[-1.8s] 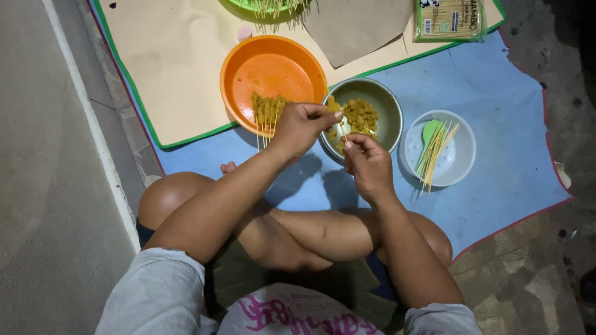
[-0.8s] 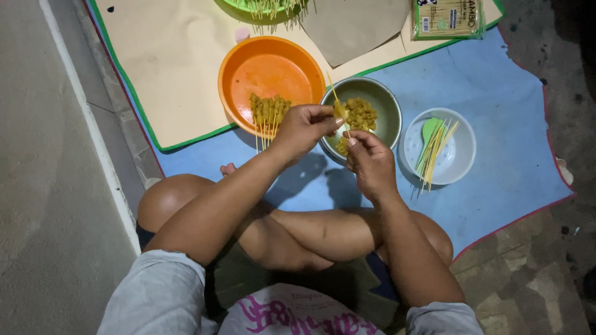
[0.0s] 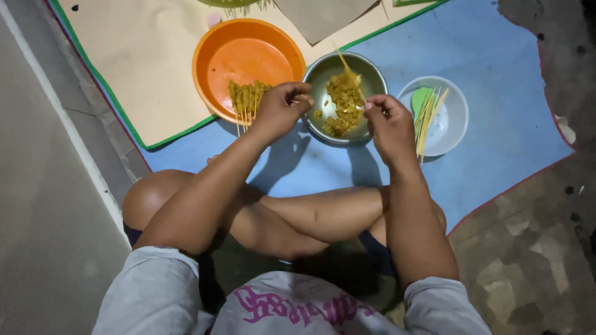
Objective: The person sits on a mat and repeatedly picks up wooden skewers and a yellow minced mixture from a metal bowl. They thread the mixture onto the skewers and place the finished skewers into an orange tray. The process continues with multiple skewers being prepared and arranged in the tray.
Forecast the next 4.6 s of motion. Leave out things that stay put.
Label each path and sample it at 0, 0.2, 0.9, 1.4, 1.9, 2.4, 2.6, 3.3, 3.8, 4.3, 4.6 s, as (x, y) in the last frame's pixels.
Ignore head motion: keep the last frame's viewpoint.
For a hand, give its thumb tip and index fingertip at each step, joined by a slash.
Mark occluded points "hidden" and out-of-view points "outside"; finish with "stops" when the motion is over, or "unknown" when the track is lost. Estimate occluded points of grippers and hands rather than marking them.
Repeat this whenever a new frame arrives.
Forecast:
wooden skewer with yellow meat: (351, 74) (371, 66) (389, 59) (392, 58) (393, 57) (383, 60) (371, 65) (316, 91) (352, 71) stops
small yellow meat piece: hidden hidden hidden hidden hidden (342, 78) (321, 74) (273, 67) (322, 87) stops
left hand: (309, 104)/(310, 87) (314, 103)/(321, 89) (339, 117)/(334, 118) (350, 107)/(350, 106) (346, 118)/(343, 117) (342, 82)/(343, 83) (320, 76)/(321, 75) (270, 73)/(271, 63) (323, 89)/(323, 82) (326, 106)/(327, 100) (324, 95)/(326, 89)
right hand: (369, 105)/(366, 102) (388, 95)/(384, 91) (403, 88)/(399, 83) (405, 87)/(400, 85) (406, 86)/(400, 81) (398, 90)/(395, 86) (388, 95)/(384, 90) (340, 113)/(337, 108) (370, 101)/(367, 97) stops

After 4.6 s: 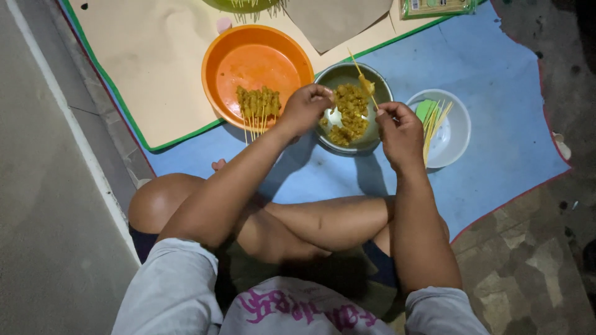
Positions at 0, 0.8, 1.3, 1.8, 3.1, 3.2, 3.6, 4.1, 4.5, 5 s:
wooden skewer with yellow meat: (365, 84) (325, 100) (326, 100) (328, 99) (320, 107) stops
small yellow meat piece: (332, 96) (293, 64) (295, 66) (291, 68) (292, 77) (291, 78) (294, 82) stops
left hand: (332, 103)/(334, 97) (294, 63)/(299, 60) (294, 67)/(297, 67) (293, 66)/(289, 79) (289, 84)/(291, 83) (290, 86)/(292, 85) (294, 91)/(295, 90) (292, 96)/(294, 98) stops
right hand: (382, 112)/(378, 108) (347, 125)/(345, 124) (347, 123)/(346, 122) (350, 122)/(348, 121) (344, 129)/(338, 127) (345, 129)/(339, 127) (344, 129)/(337, 126) (337, 131)/(339, 124) stops

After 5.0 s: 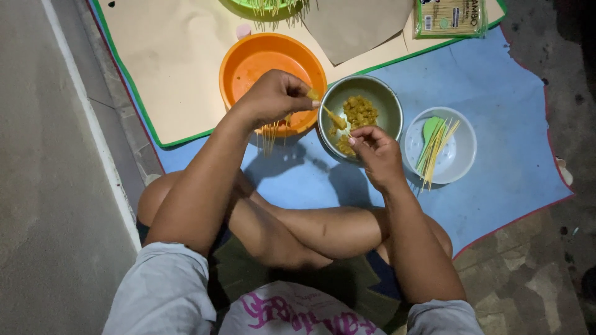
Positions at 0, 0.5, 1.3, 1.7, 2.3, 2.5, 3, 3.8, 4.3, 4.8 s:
small yellow meat piece: (313, 94) (322, 84) (324, 86) (327, 91) (335, 95) stops
left hand: (309, 108)/(309, 103) (322, 80)/(324, 82) (323, 82)/(328, 84) (330, 92)/(332, 93) (328, 92)/(331, 102) (322, 81)/(330, 102) (346, 109)/(337, 103) (342, 107)/(338, 106) (343, 114)/(340, 108) (348, 118)/(337, 119)

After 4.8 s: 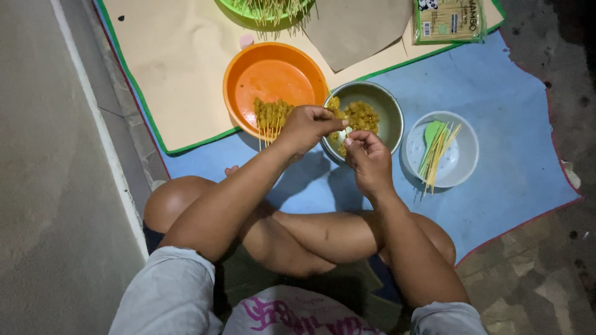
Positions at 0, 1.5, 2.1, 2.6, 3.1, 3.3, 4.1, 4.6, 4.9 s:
wooden skewer with yellow meat: (340, 115) (385, 110) (406, 107) (409, 108) (407, 112) (406, 112) stops
small yellow meat piece: (334, 104) (379, 104) (399, 100) (402, 100) (400, 104) (399, 105) (398, 105) stops
left hand: (347, 123)/(337, 124) (343, 123)/(341, 117) (346, 113)/(349, 106) (351, 106)/(346, 108) (356, 118)/(351, 118) (364, 127)/(361, 119) (364, 140)/(363, 132) (368, 126)/(361, 125) (347, 103)/(346, 98)
right hand: (347, 140)/(349, 136) (409, 133)/(406, 126) (428, 129)/(424, 124) (431, 131)/(426, 126) (431, 135)/(427, 129) stops

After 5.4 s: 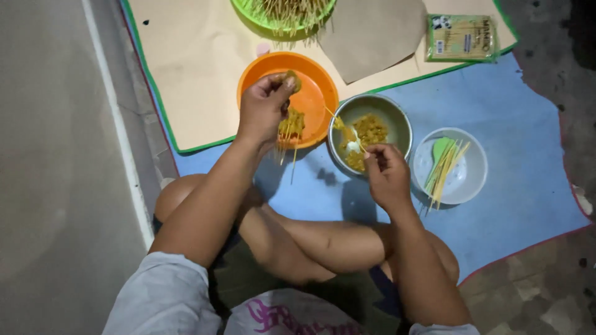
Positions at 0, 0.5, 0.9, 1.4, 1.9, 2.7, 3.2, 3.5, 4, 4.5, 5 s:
wooden skewer with yellow meat: (345, 129) (331, 134) (324, 133) stops
small yellow meat piece: (338, 123) (324, 125) (318, 123) stops
yellow meat chunk: (292, 81) (286, 81) (292, 86) (296, 89) (298, 90) (302, 93) (302, 94) (303, 95) (305, 98) stops
left hand: (293, 80)/(291, 80) (286, 80)/(287, 81) (290, 87)/(292, 89) (295, 89)/(298, 91) (299, 89)/(298, 90) (304, 93)/(302, 92) (308, 98)/(302, 95) (309, 102)/(303, 101) (311, 103)/(306, 107) (309, 109)/(304, 111) (307, 95)/(305, 102)
right hand: (370, 154)/(368, 150) (349, 161)/(347, 156) (344, 159)/(342, 152) (342, 160)/(339, 154) (342, 159)/(339, 154) (342, 161)/(339, 156) (338, 164)/(337, 158) (340, 162)/(341, 156) (338, 165)/(338, 160) stops

